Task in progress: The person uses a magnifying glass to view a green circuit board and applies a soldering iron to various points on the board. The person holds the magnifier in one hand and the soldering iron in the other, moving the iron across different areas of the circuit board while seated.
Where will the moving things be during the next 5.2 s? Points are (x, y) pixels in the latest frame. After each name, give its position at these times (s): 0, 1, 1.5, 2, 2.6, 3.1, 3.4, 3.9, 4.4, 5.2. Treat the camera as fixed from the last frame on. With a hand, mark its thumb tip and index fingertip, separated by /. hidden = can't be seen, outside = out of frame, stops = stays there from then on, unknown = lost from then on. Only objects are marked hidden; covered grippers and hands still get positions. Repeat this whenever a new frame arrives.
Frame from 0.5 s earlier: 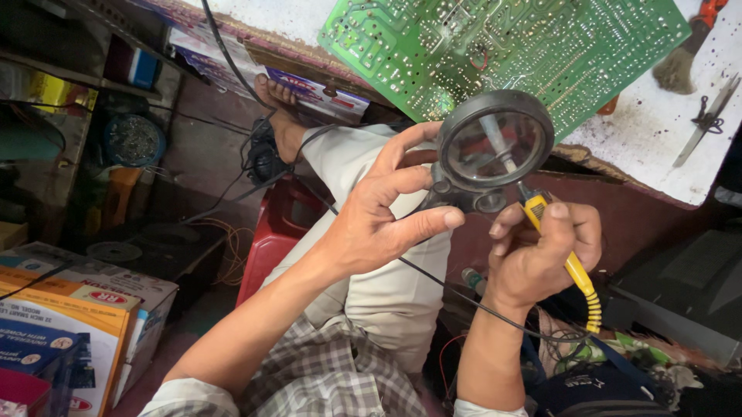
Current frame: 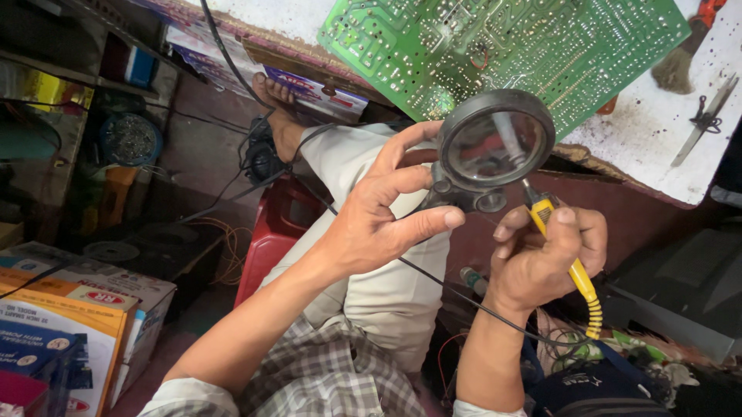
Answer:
black magnifying glass: (473, 171) (475, 172) (474, 171) (474, 171) (395, 164) (196, 221) outside (44, 230) (90, 204) (155, 174)
yellow soldering iron: (541, 210) (538, 210) (538, 209) (541, 212) (496, 203) (243, 8) outside outside outside outside
right hand: (572, 212)/(555, 216) (569, 213)/(552, 217) (569, 210)/(549, 216) (573, 216)/(553, 221) (510, 214)/(518, 201) (79, 114)/(113, 68) outside outside (68, 14)/outside (572, 167)/(567, 159)

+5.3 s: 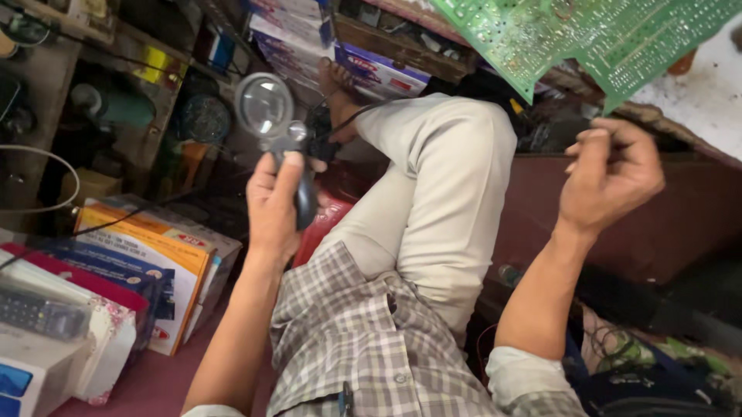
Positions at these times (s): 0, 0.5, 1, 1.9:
black magnifying glass: (279, 137) (346, 163) (305, 202) (330, 200)
left hand: (294, 158)/(303, 156) (354, 152)/(365, 158) (319, 192)/(328, 199) (349, 216)/(346, 222)
right hand: (601, 131)/(596, 125) (411, 100)/(413, 87) (415, 13)/(428, 28) (419, 31)/(439, 18)

